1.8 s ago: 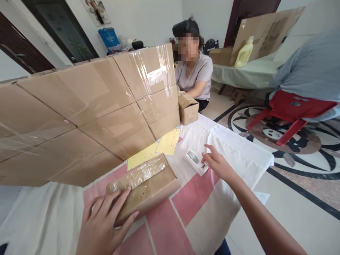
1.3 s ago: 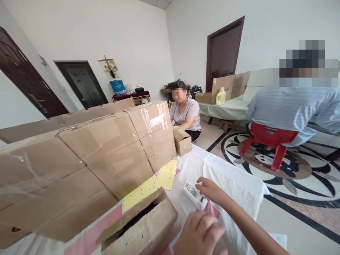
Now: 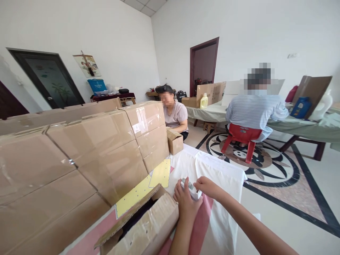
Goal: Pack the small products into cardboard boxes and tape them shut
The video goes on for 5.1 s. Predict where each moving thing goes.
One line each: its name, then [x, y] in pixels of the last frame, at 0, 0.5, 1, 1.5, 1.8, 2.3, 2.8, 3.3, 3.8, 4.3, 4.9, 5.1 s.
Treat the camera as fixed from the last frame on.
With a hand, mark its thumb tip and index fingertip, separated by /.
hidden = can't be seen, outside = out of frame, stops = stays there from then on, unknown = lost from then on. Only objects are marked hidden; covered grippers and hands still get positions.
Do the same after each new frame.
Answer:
left hand: [195, 195]/[187, 178] [199, 195]/[184, 177] [198, 194]/[184, 177] [196, 194]/[184, 177] [197, 194]/[184, 177] [197, 196]/[185, 177] [199, 197]/[185, 177] [200, 197]/[186, 178] outside outside outside outside
right hand: [193, 185]/[198, 190] [196, 187]/[202, 194] [197, 188]/[203, 192] [195, 187]/[204, 194] [196, 187]/[205, 194] [197, 190]/[206, 193] [201, 193]/[205, 194] [208, 203]/[211, 205] outside outside outside outside

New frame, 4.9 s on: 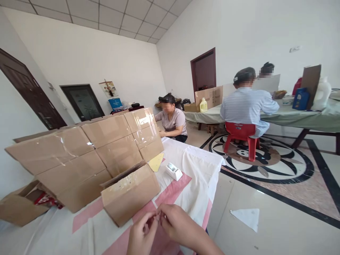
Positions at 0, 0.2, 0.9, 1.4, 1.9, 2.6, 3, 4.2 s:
left hand: [158, 216]/[159, 215] [159, 218]/[161, 216] [148, 229]/[148, 234] [139, 245]/[141, 245] [96, 224]/[99, 229] [108, 194]/[108, 193] [106, 194]/[106, 193] [111, 194]/[110, 188]
right hand: [165, 219]/[157, 223] [162, 221]/[156, 222] [158, 233]/[147, 212] [144, 253]/[128, 232] [147, 201]/[142, 197] [130, 179]/[129, 173] stops

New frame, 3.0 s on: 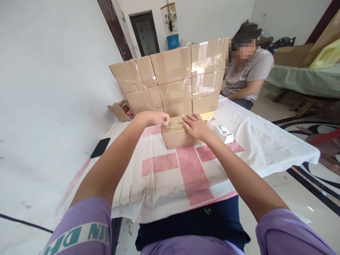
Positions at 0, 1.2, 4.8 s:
red snack bag: [130, 114] [130, 114] [145, 187]
right hand: [185, 123]/[183, 118] [186, 124]/[185, 118] [147, 189]/[150, 182]

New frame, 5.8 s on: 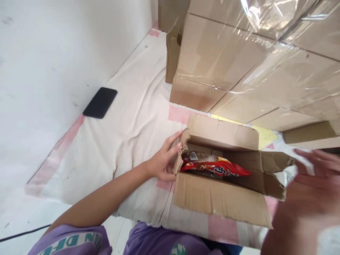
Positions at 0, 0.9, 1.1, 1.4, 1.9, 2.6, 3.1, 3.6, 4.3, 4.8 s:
taped brown cardboard box: [226, 170] [242, 170] [236, 169] [239, 171] [238, 175] stops
left hand: [180, 185]/[182, 143] [200, 170]/[194, 141] [203, 162]/[201, 157] [202, 167]/[207, 159] [288, 250]/[306, 225] [282, 199]/[297, 179] [309, 210]/[315, 189] [280, 244]/[285, 235] outside/[257, 231] [211, 193]/[208, 203]
right hand: [322, 179]/[312, 166] [311, 176]/[289, 166] [296, 179]/[259, 179] [304, 185]/[264, 182] [320, 205]/[308, 198] [321, 207]/[312, 207] [306, 225]/[296, 225] [281, 247]/[279, 244] [254, 238]/[245, 239] [258, 185]/[253, 167]

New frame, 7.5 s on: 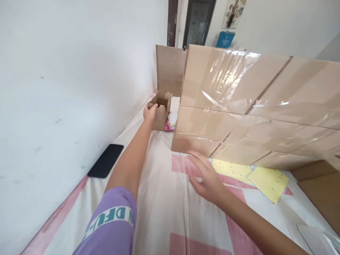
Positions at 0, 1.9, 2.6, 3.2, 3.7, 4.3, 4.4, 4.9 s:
cardboard box with torn flaps: [161, 112] hidden hidden hidden outside outside outside outside
pink and teal wet wipes pack: [172, 120] outside outside outside outside outside stops
right hand: [191, 170]/[187, 153] outside outside unknown

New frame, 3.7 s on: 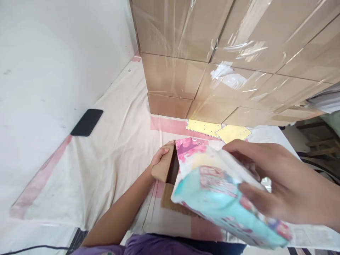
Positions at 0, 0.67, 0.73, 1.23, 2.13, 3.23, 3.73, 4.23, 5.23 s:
cardboard box with torn flaps: [173, 177] [203, 180] [207, 181] [208, 187] [209, 170] [204, 170] stops
pink and teal wet wipes pack: [226, 195] [200, 175] [200, 175] [200, 175] hidden hidden hidden hidden hidden
left hand: [171, 148]/[176, 148] [167, 153]/[174, 139] [163, 153]/[169, 141] [175, 181]/[186, 173] [181, 176]/[191, 167] unknown
right hand: [236, 185]/[230, 168] [227, 178]/[223, 156] [240, 179]/[235, 156] unknown

